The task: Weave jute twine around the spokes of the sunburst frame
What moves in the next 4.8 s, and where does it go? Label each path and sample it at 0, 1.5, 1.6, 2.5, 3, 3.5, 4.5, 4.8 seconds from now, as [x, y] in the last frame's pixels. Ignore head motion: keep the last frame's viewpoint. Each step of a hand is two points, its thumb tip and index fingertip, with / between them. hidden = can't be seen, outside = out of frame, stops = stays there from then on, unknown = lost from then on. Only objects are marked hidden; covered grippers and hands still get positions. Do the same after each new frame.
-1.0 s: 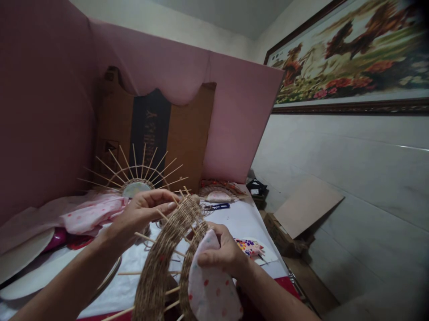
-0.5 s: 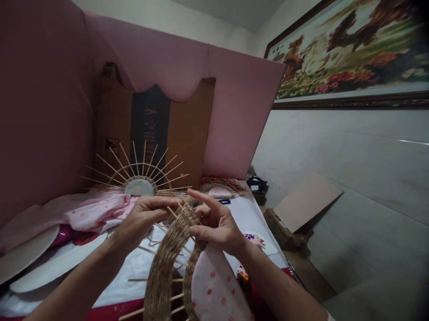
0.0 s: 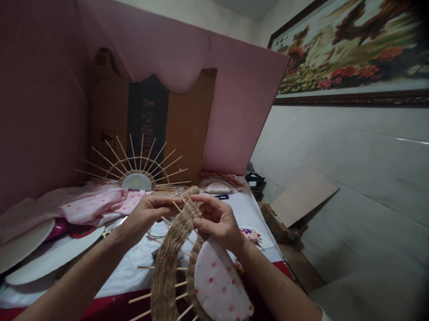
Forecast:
woven jute sunburst frame with pink dotted fabric center: [189, 266] [194, 268] [193, 269] [195, 269] [195, 267] [200, 260] [202, 256] [201, 254]
jute twine strand: [176, 207] [183, 208] [183, 207] [179, 213] [179, 219] [182, 211] stops
left hand: [178, 208]/[184, 201] [179, 212]/[184, 214] [179, 210]/[182, 211] [172, 212]/[173, 220] [179, 224]/[178, 225] [180, 211]/[185, 213] stops
right hand: [194, 224]/[190, 199] [197, 222]/[194, 201] [197, 222]/[194, 201] [199, 224]/[195, 202] [200, 222]/[196, 201] [206, 211]/[204, 194] [210, 205]/[209, 190] [214, 202]/[212, 187]

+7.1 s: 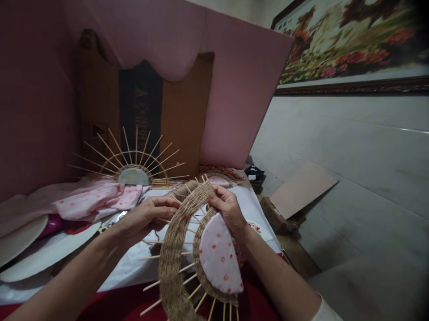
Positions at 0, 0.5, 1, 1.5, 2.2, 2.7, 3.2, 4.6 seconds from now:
woven jute sunburst frame with pink dotted fabric center: [196, 250] [200, 247] [201, 243] [199, 242] [200, 238] [200, 237] [206, 241] [206, 235]
left hand: [180, 213]/[181, 210] [179, 210]/[184, 207] [175, 209]/[179, 208] [174, 209]/[176, 212] [174, 206]/[177, 207] [169, 205]/[173, 204] [166, 213]/[167, 222] [177, 218]/[185, 220]
right hand: [208, 194]/[205, 189] [216, 188]/[213, 189] [217, 186]/[215, 185] [217, 186]/[216, 185] [224, 183]/[222, 182] [226, 183]/[224, 180] [225, 183]/[222, 180] [229, 181]/[226, 179]

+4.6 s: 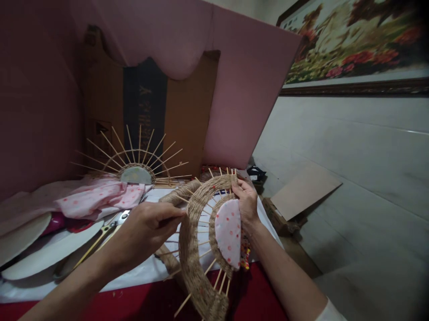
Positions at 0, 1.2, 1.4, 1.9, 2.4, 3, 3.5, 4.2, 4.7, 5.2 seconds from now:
woven jute sunburst frame with pink dotted fabric center: [209, 235] [215, 237] [215, 237] [216, 231] [213, 228] [212, 223] [217, 221] [217, 213] stops
jute twine strand: [186, 213] [185, 221] [185, 222] [187, 219] [183, 214] [183, 214] [187, 217] [190, 215] [184, 216] [186, 212]
left hand: [181, 219]/[189, 221] [183, 218]/[181, 227] [187, 222]/[178, 233] [189, 222]/[189, 231] [178, 218]/[186, 221] [180, 216]/[180, 222] [185, 216]/[182, 227] [193, 217]/[195, 223] [184, 216]/[179, 221] [185, 212]/[181, 216]
right hand: [233, 181]/[230, 180] [237, 182]/[234, 180] [237, 182]/[234, 181] [238, 181]/[234, 180] [241, 179]/[238, 177] [242, 180]/[241, 177] [247, 179]/[244, 178] [248, 180]/[246, 181] [245, 180]/[244, 178] [245, 181]/[244, 180]

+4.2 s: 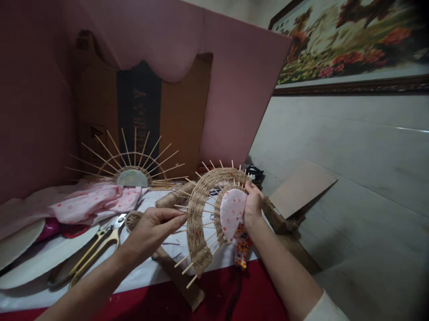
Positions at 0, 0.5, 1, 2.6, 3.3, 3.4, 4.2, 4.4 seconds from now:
woven jute sunburst frame with pink dotted fabric center: [214, 214] [212, 217] [213, 215] [219, 199] [222, 197] stops
jute twine strand: [186, 217] [181, 217] [182, 213] [190, 217] [193, 222] [192, 225] [192, 232] [196, 235]
left hand: [188, 218]/[191, 225] [180, 217]/[175, 223] [181, 213]/[177, 217] [185, 221]/[194, 219] [188, 225]/[197, 226] [188, 228]/[195, 232] [189, 233]/[189, 243] [192, 238]/[195, 246]
right hand: [244, 180]/[242, 181] [241, 180]/[240, 178] [241, 181]/[240, 180] [251, 180]/[250, 182] [250, 184]/[249, 186] [250, 184]/[250, 187] [256, 179]/[256, 182] [256, 179]/[256, 182]

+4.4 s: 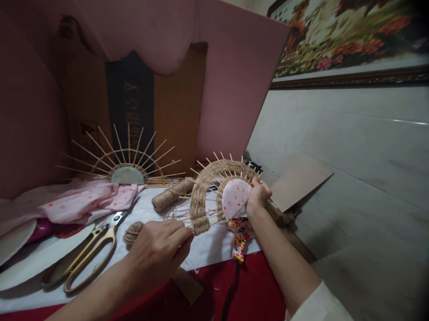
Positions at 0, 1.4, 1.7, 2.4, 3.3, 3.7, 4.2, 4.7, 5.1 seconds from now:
woven jute sunburst frame with pink dotted fabric center: [219, 190] hidden [218, 188] [214, 180] [219, 172] [221, 170] [224, 169] [220, 169] [216, 174]
jute twine strand: [192, 232] [192, 228] [195, 225] [182, 211] [179, 208] [179, 208] [177, 211] stops
left hand: [188, 234]/[190, 242] [191, 230]/[189, 242] [194, 229]/[194, 238] [180, 215]/[186, 216] [177, 204]/[182, 206] [178, 203]/[181, 206] [171, 208]/[174, 208] [172, 208]/[172, 210] [172, 204]/[169, 205]

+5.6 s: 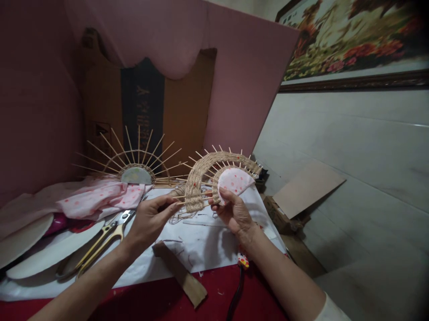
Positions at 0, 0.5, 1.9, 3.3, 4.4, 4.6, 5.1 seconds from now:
woven jute sunburst frame with pink dotted fabric center: [221, 175] [221, 175] [213, 183] [204, 197] [203, 196] [208, 192] [207, 192]
jute twine strand: [180, 211] [179, 211] [180, 212] [177, 212] [175, 209] [178, 206] [172, 202]
left hand: [182, 205]/[180, 208] [178, 205]/[169, 208] [183, 205]/[179, 212] [177, 207]/[173, 209] [182, 204]/[179, 207] [180, 200]/[177, 208] [174, 193]/[168, 203]
right hand: [219, 191]/[221, 191] [218, 191]/[217, 191] [218, 197]/[215, 195] [218, 208]/[211, 209] [219, 201]/[210, 204] [225, 197]/[217, 200] [223, 203]/[215, 208]

